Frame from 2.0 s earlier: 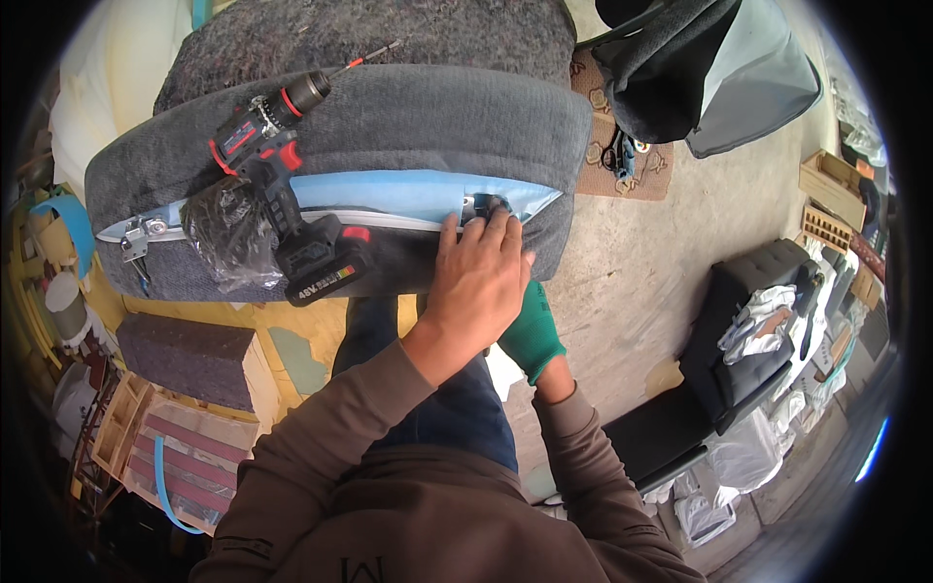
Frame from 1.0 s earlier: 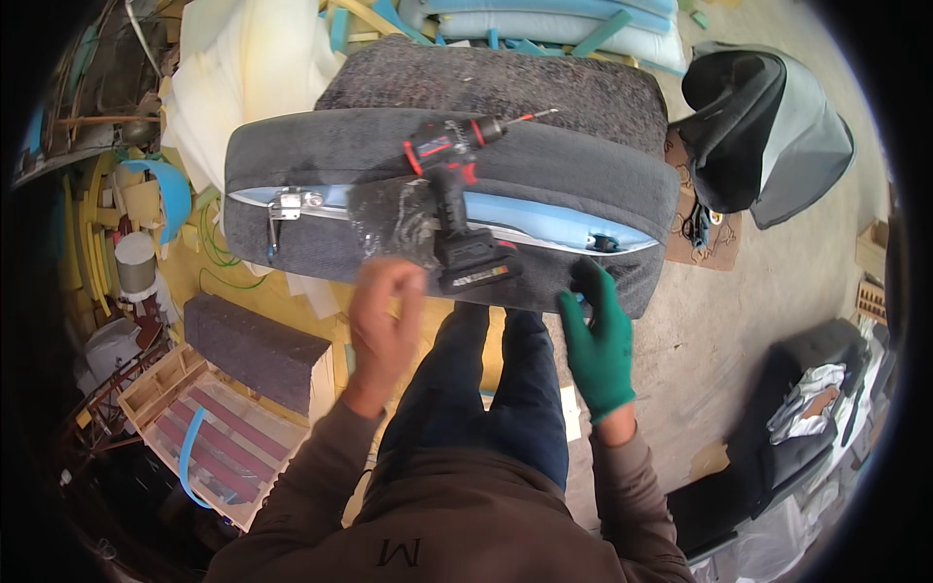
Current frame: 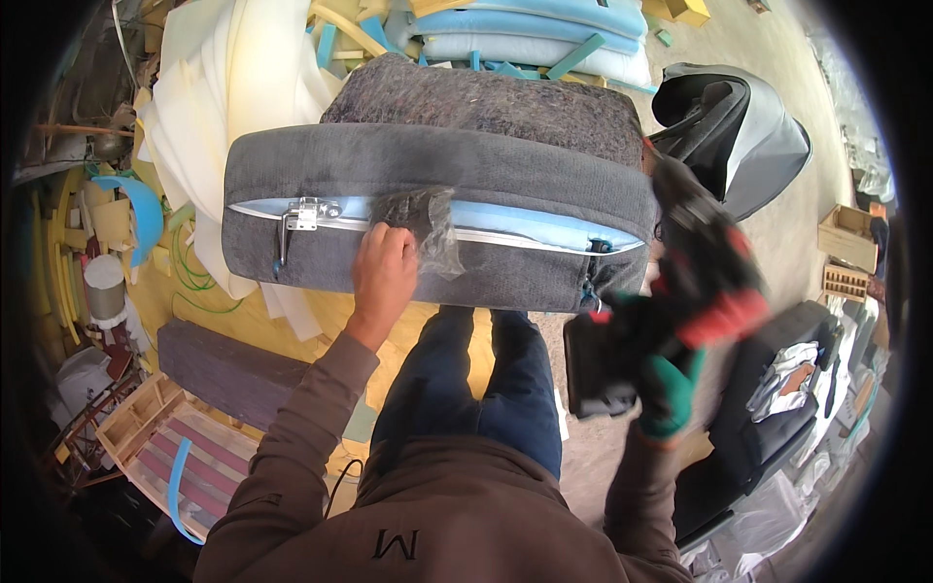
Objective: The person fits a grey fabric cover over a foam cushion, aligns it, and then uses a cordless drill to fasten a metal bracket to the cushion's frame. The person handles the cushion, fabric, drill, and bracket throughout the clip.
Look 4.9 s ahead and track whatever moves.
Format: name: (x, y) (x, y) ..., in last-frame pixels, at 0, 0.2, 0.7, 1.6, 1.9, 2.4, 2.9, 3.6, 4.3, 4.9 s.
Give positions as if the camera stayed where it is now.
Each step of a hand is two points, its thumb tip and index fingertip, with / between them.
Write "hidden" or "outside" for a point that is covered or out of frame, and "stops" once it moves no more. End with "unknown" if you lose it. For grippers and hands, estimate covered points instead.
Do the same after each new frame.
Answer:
black and red cordless drill: (692, 291) (699, 328) (716, 348) (669, 374) (664, 378) (657, 373) (656, 348) (651, 338) (645, 323) (640, 318)
clear plastic bag of black screws: (420, 226) (416, 223) (397, 227) (415, 231) stops
small black screw: hidden hidden hidden (580, 281) (569, 292) (578, 282) (597, 260) (594, 259) (592, 251) (588, 249)
left hand: (410, 248)/(408, 244) (411, 249)/(408, 240) (385, 245)/(380, 240) (566, 273)/(575, 277) (560, 280)/(569, 286) (575, 271)/(578, 272) (563, 296)/(585, 252) (571, 297)/(578, 288) (576, 294)/(579, 279) (581, 293)/(576, 281)
right hand: (649, 359)/(645, 282) (660, 340)/(628, 312) (658, 390)/(662, 347) (619, 420)/(629, 385) (615, 430)/(625, 391) (604, 424)/(614, 385) (608, 384)/(620, 356) (604, 381)/(618, 337) (610, 360)/(616, 326) (608, 359)/(616, 318)

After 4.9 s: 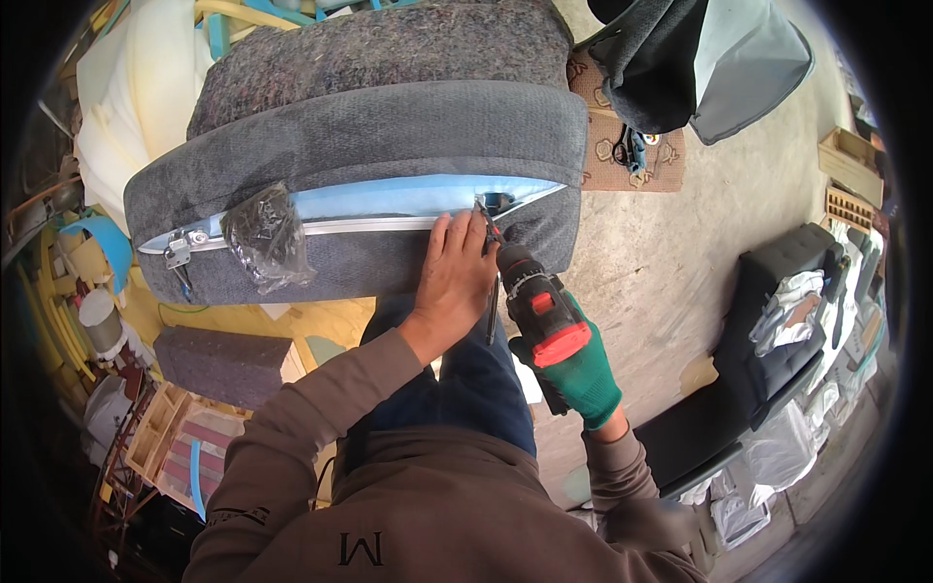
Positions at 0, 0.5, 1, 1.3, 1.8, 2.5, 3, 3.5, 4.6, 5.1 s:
black and red cordless drill: (539, 312) (527, 302) (516, 297) (522, 298) (530, 291) (533, 280) (527, 281) (525, 272) (522, 263) (565, 264)
metal hinge bracket with long arm: (493, 240) (489, 228) (491, 211) (492, 210) (492, 211) (493, 206) (495, 206) (494, 206) (491, 204) (487, 241)
left hand: (492, 258)/(487, 241) (487, 259)/(484, 231) (499, 271)/(489, 225) (488, 276)/(487, 227) (491, 263)/(484, 236) (489, 261)/(485, 243) (491, 265)/(491, 229) (491, 263)/(492, 237) (501, 259)/(501, 238) (276, 279)/(272, 277)
right hand: (516, 351)/(530, 294) (511, 348)/(531, 287) (509, 341)/(526, 288) (503, 348)/(528, 279) (511, 341)/(537, 273) (520, 335)/(542, 270) (519, 324)/(531, 261) (522, 308)/(527, 257) (537, 287)/(535, 238) (567, 309)/(556, 251)

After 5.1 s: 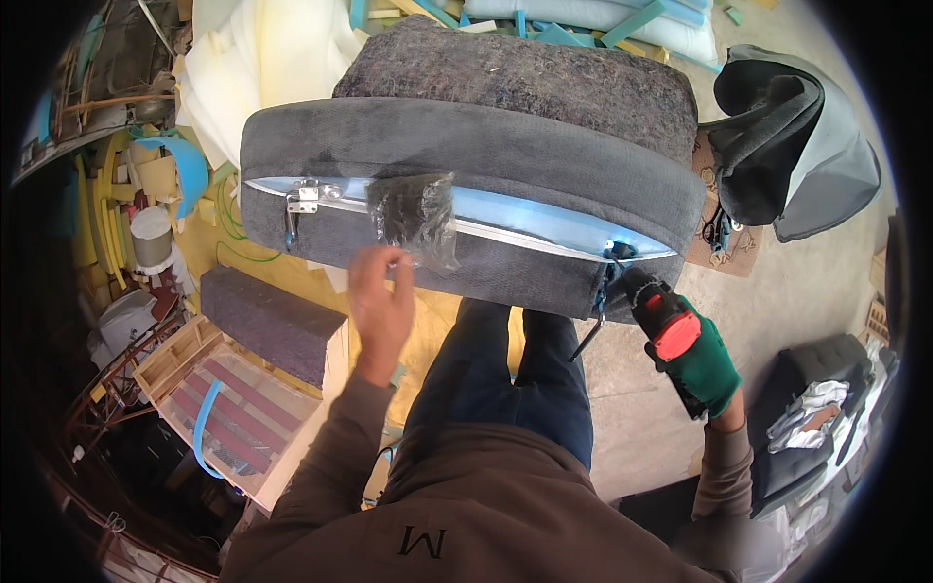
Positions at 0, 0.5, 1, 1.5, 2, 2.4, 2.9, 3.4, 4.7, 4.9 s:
black and red cordless drill: (660, 318) (680, 367) (660, 382) (652, 390) (655, 407) (660, 413) (703, 379) (690, 344) (694, 376) (693, 379)
small black screw: hidden hidden hidden hidden (580, 301) (576, 315) (637, 262) (634, 255) (654, 253) (653, 258)
left hand: (407, 258)/(403, 255) (408, 223)/(410, 211) (409, 225)/(407, 216) (432, 252)/(434, 236) (566, 295)/(574, 296) (574, 311)/(579, 311) (581, 315)/(598, 297) (592, 303)/(621, 267) (606, 261)/(625, 245) (623, 249)/(637, 227)
right hand: (652, 356)/(656, 305) (653, 391)/(658, 353) (633, 405)/(638, 371) (616, 418)/(625, 378) (622, 439)/(631, 395) (630, 448)/(639, 402) (674, 407)/(676, 362) (662, 375)/(665, 335) (665, 395)/(670, 361) (663, 394)/(669, 366)

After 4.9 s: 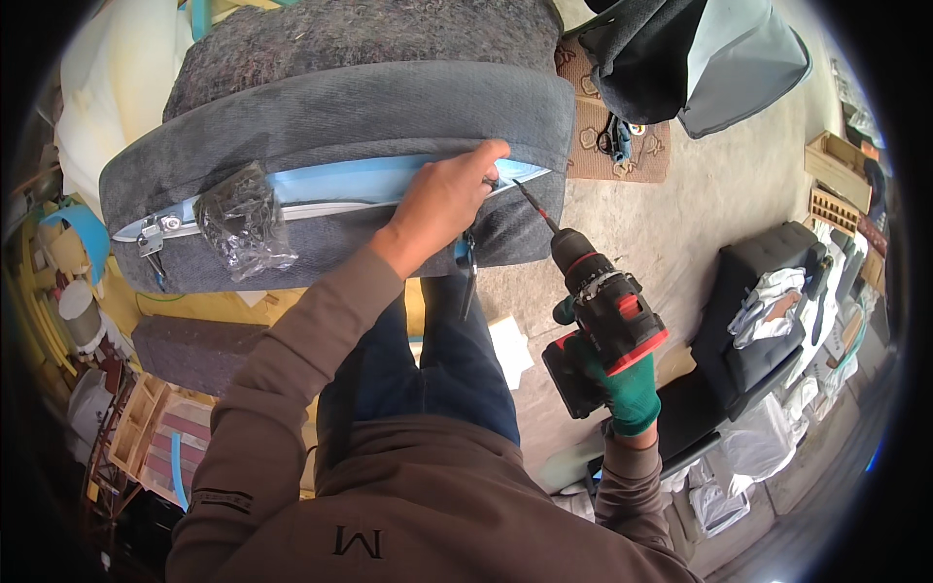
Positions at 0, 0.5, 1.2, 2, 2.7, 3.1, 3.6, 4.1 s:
black and red cordless drill: (606, 315) (592, 318) (592, 325) (597, 328) (611, 315) (607, 308) (590, 285) (589, 281)
small black screw: (518, 184) (498, 195) (488, 213) (491, 215) (509, 192) (510, 189) (496, 185) (495, 187)
left hand: (485, 183)/(495, 154) (490, 203)/(500, 185) (478, 216)/(481, 206) (476, 218)/(487, 205) (463, 252)/(458, 228) (464, 251)/(453, 226) (469, 248)/(481, 194) (471, 253)/(492, 201)
right hand: (573, 340)/(572, 306) (557, 364)/(554, 327) (558, 374)/(554, 331) (562, 364)/(561, 319) (571, 357)/(575, 319) (571, 350)/(571, 313) (566, 327)/(556, 282) (567, 328)/(559, 287)

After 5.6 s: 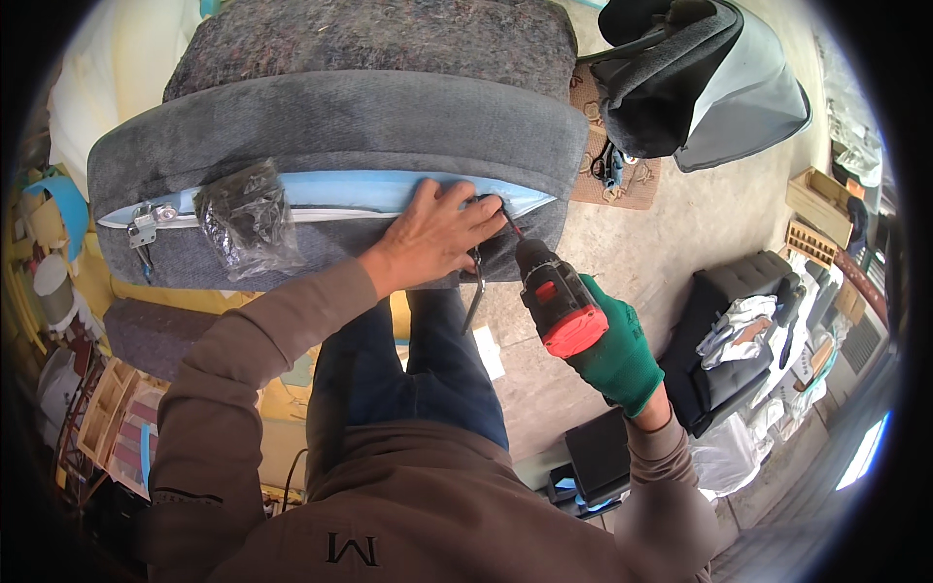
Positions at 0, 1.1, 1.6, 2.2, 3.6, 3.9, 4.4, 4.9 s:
black and red cordless drill: (560, 302) (563, 292) (557, 289) (554, 281) (576, 313) (581, 355) (539, 367) (525, 367)
left hand: (470, 268)/(500, 220) (470, 264)/(502, 221) (470, 264)/(502, 223) (473, 264)/(500, 223) (466, 262)/(479, 221) (291, 293)/(283, 292) (255, 256)/(237, 237) (262, 230)/(252, 208)
right hand: (553, 340)/(561, 287) (562, 326)/(573, 261) (559, 334)/(564, 270) (561, 316)/(560, 268) (576, 344)/(581, 286) (548, 389)/(553, 346) (510, 410)/(503, 369) (496, 414)/(489, 375)

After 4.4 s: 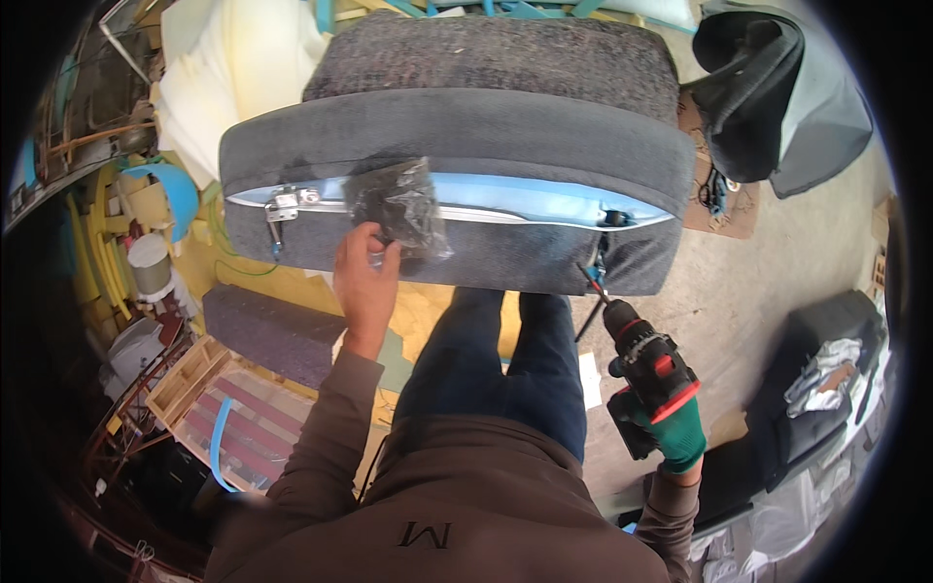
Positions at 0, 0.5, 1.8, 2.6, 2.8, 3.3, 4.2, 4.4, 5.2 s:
black and red cordless drill: (649, 372) (637, 371) (627, 374) (647, 395) (644, 395) (674, 392) (667, 382) (667, 374) (719, 370)
small black screw: hidden hidden hidden (575, 279) (579, 283) (611, 285) (616, 269) (616, 268) (643, 251)
left hand: (393, 247)/(378, 228) (405, 224)/(398, 203) (367, 213)/(367, 209) (562, 267)/(571, 264) (570, 269)/(576, 265) (592, 260)/(595, 250) (607, 254)/(613, 246) (612, 239)/(611, 238) (618, 280)/(612, 249)
right hand: (618, 412)/(617, 371) (604, 416)/(603, 376) (598, 413)/(607, 370) (608, 433)/(617, 393) (613, 418)/(618, 391) (642, 420)/(647, 380) (630, 413)/(638, 380) (632, 402)/(642, 367) (684, 406)/(692, 365)

